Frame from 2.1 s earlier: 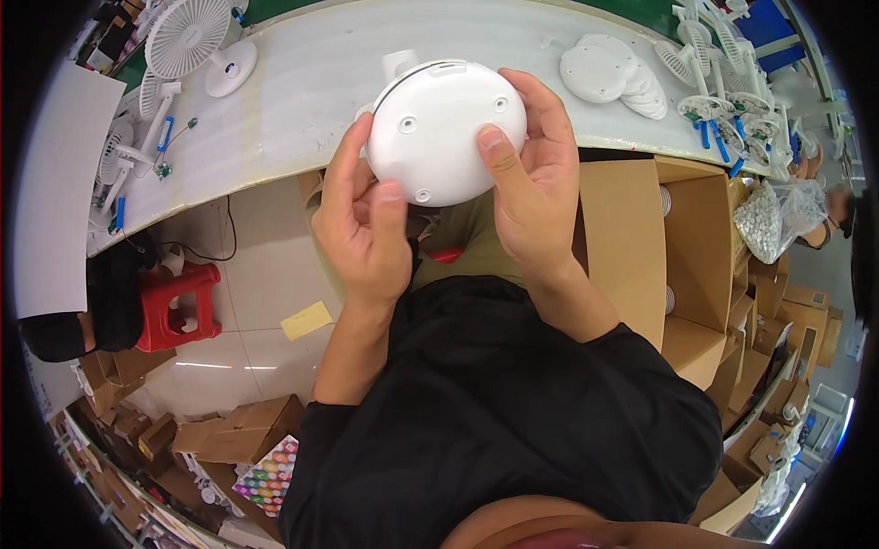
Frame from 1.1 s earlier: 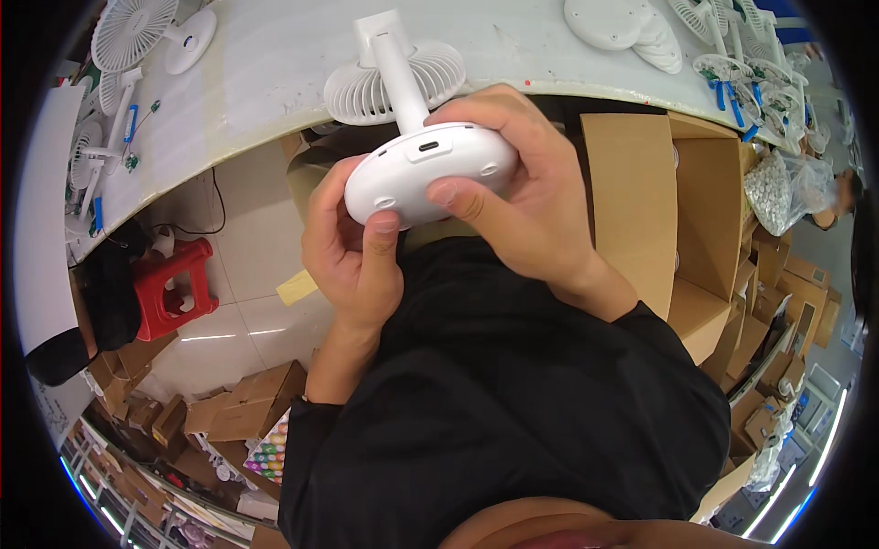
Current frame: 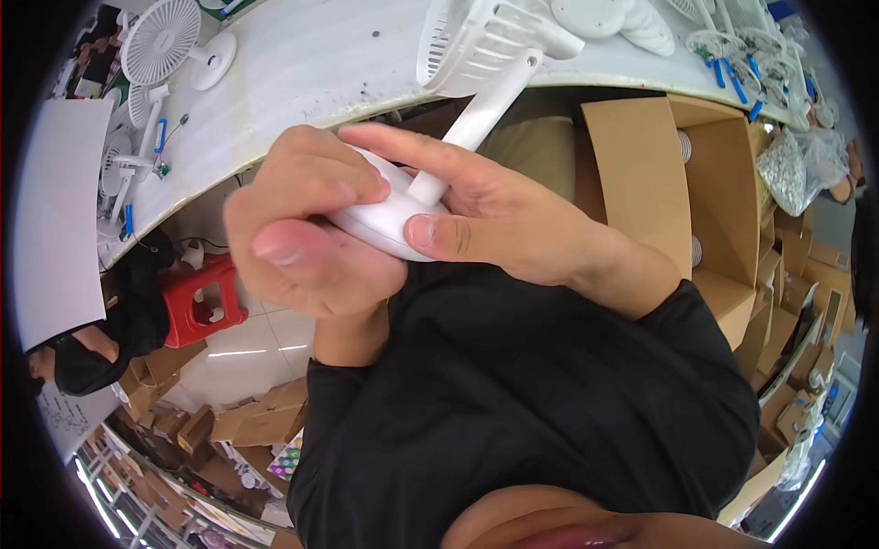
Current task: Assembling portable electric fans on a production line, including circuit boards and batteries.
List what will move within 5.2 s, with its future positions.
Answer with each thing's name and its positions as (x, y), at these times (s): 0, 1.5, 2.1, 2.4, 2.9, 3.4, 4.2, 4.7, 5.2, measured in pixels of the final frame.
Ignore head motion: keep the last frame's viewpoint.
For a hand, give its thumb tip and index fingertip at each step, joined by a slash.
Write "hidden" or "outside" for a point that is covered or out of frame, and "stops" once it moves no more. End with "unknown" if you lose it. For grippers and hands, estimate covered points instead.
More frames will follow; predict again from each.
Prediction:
white portable fan: (460, 137) (473, 178) (467, 178) (487, 183) (481, 219) (468, 188) (437, 186) (405, 198) (420, 217)
left hand: (242, 257)/(346, 172) (246, 237)/(358, 230) (223, 213)/(337, 191) (234, 229)/(351, 173) (236, 269)/(353, 238) (249, 263)/(359, 221) (300, 347)/(383, 258) (198, 270)/(290, 192) (221, 216)/(257, 159)
right hand: (408, 241)/(362, 128) (405, 299)/(355, 155) (412, 308)/(352, 138) (398, 317)/(347, 120) (404, 317)/(359, 140) (414, 313)/(349, 147) (405, 270)/(348, 159) (403, 281)/(331, 160) (399, 298)/(339, 153)

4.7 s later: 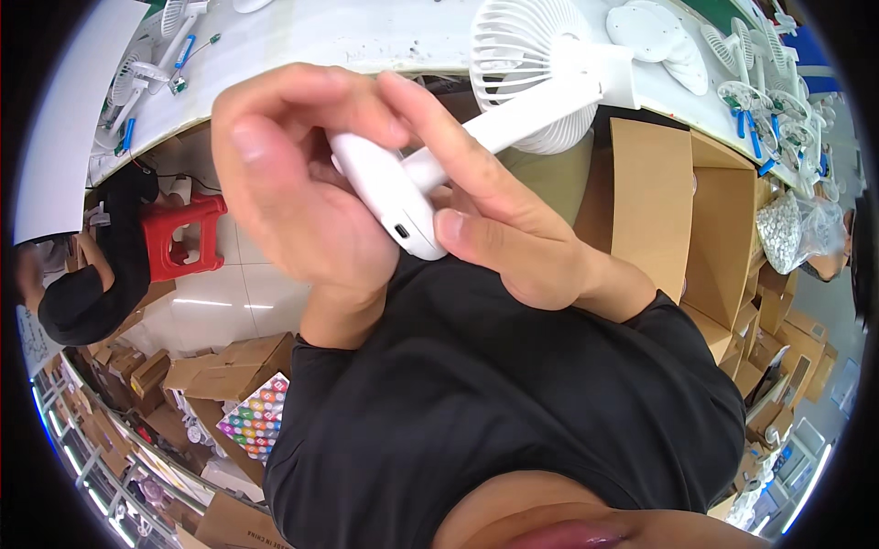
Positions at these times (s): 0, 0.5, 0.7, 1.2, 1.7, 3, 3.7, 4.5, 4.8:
white portable fan: (488, 135) (501, 162) (506, 110) outside outside outside stops
left hand: (205, 159)/(346, 99) (246, 113)/(311, 61) (220, 162)/(268, 83) outside outside outside outside outside outside
right hand: (437, 235)/(386, 89) (420, 255)/(408, 79) (446, 232)/(420, 78) (535, 25)/outside outside outside outside stops

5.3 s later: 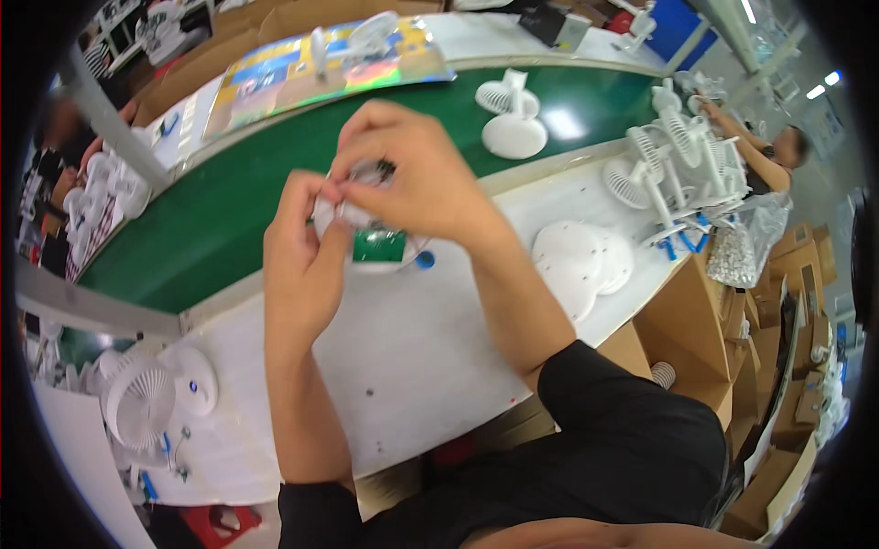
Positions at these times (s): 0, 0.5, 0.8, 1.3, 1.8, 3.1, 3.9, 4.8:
white portable fan with circuit board: (371, 222) (307, 211) (226, 268) (176, 291) (199, 332) outside stops
white portable fan with circuit board: hidden (341, 132) (341, 132) (379, 121) (424, 304) (458, 361) (497, 516) outside
round white base cover: hidden hidden hidden (348, 64) (396, 299) (408, 463) hidden hidden
blue cylindrical battery: (424, 259) (367, 266) (266, 343) (251, 358) (283, 337) hidden hidden outside
left hand: (341, 231)/(342, 201) (263, 230)/(247, 195) (185, 273)/(172, 242) (147, 299)/(136, 273) (186, 330)/(181, 321) (399, 456)/(378, 449) outside outside
right hand: (353, 186)/(342, 180) (421, 103)/(414, 96) (341, 160)/(340, 144) (381, 105)/(386, 80) (441, 297)/(427, 281) (484, 337)/(466, 320) (490, 503)/(474, 481) (461, 343)/(446, 337)

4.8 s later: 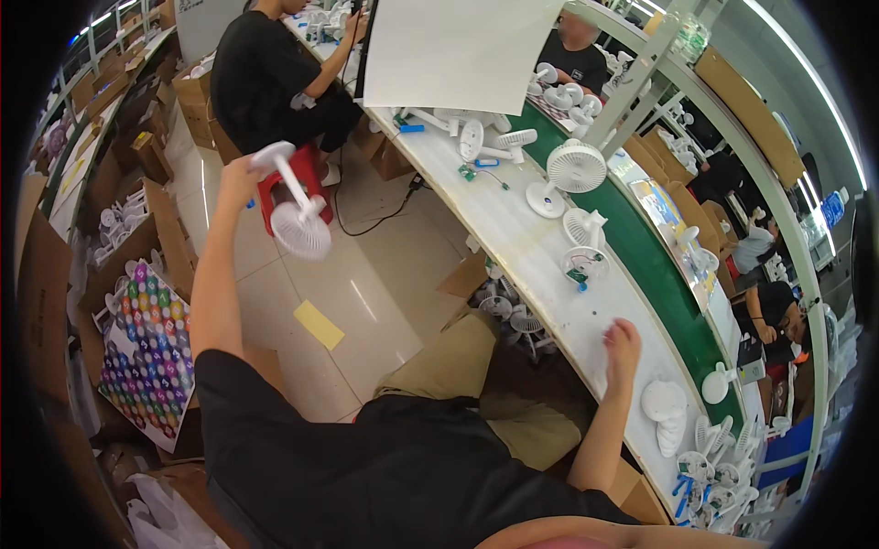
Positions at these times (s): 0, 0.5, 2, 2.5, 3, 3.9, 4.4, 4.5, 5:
white portable fan with circuit board: (584, 250) (584, 250) (584, 250) (584, 250) (584, 250) (611, 269) (623, 281) (618, 269) (610, 240)
white portable fan with circuit board: (291, 196) (264, 159) (302, 145) (269, 149) hidden hidden hidden hidden hidden
blue cylindrical battery: (581, 285) (581, 285) (581, 285) (581, 285) (581, 285) (610, 322) (615, 343) (608, 326) (603, 298)
left hand: (259, 171)/(259, 162) (251, 171)/(250, 174) (287, 169)/(292, 173) (255, 165)/(263, 165) (344, 191)/(352, 184) (612, 257)/(633, 235) (604, 252)/(634, 243) (598, 235)/(620, 230) (589, 218)/(596, 216)
right hand: (617, 328)/(615, 320) (613, 371)/(614, 363) (613, 374)/(613, 368) (587, 381)/(587, 376) (554, 320)/(558, 310) (646, 278)/(644, 270) (674, 303)/(675, 306) (656, 319)/(656, 315) (606, 295)/(602, 289)

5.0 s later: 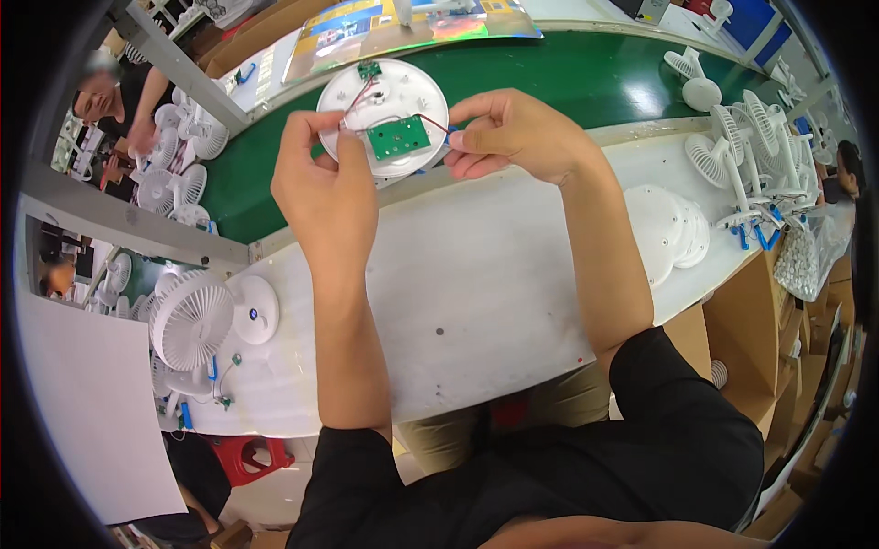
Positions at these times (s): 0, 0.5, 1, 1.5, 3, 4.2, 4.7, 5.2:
white portable fan with circuit board: (383, 118) (411, 126) (410, 122) (379, 129) (324, 165) (440, 124) (486, 184) (523, 216)
round white base cover: (648, 244) (648, 244) (648, 244) (648, 244) hidden (534, 159) (520, 230) (536, 261)
blue cylindrical battery: (455, 148) (442, 58) (418, 106) (389, 107) (297, 140) (460, 103) hidden hidden
left hand: (346, 142)/(346, 129) (388, 154)/(387, 138) (378, 145)/(378, 125) (351, 147)/(343, 122) (257, 194)/(256, 165) (408, 127)/(404, 81) (428, 233)/(447, 164) (487, 306)/(454, 188)
right hand: (453, 142)/(443, 139) (450, 86)/(452, 65) (451, 91)/(448, 84) (425, 111)/(409, 93) (462, 87)/(472, 56) (567, 152)/(584, 93) (560, 232)/(588, 157) (560, 290)/(600, 179)

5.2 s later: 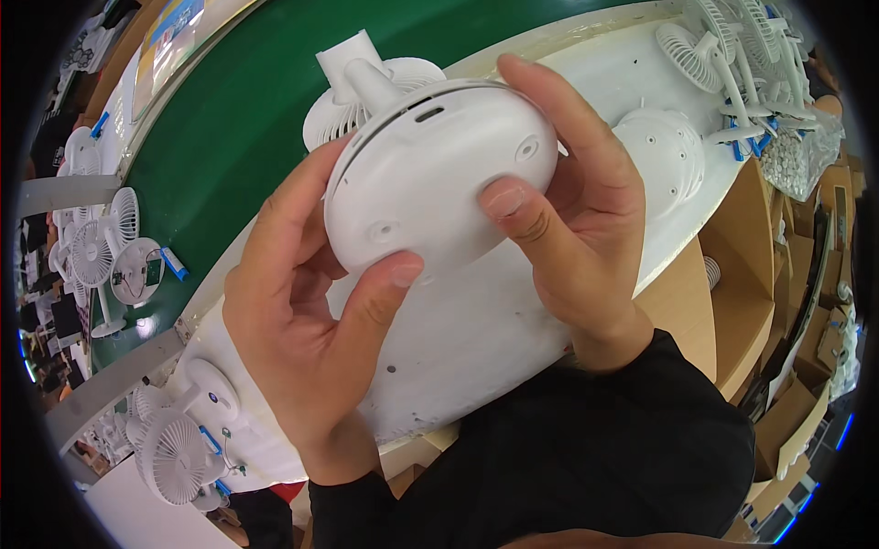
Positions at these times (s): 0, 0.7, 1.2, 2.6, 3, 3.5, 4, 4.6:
white portable fan with circuit board: (412, 144) (407, 184) (424, 141) (314, 169) (327, 157) (331, 148) (321, 178) (376, 175)
round white base cover: (442, 185) (432, 256) (397, 252) (305, 296) (276, 282) (299, 282) (306, 313) (309, 299)
left hand: (406, 250)/(333, 141) (387, 307)/(343, 228) (240, 177)/(316, 165) (165, 340)/(218, 262) (149, 296)/(212, 225) (172, 393)/(244, 280) (153, 430)/(258, 341) (149, 373)/(232, 221)
right hand: (476, 209)/(491, 77) (435, 297)/(428, 198) (435, 269)/(424, 207) (343, 326)/(226, 221) (338, 311)/(230, 197) (354, 312)/(230, 198) (356, 344)/(223, 200) (383, 334)/(204, 150)

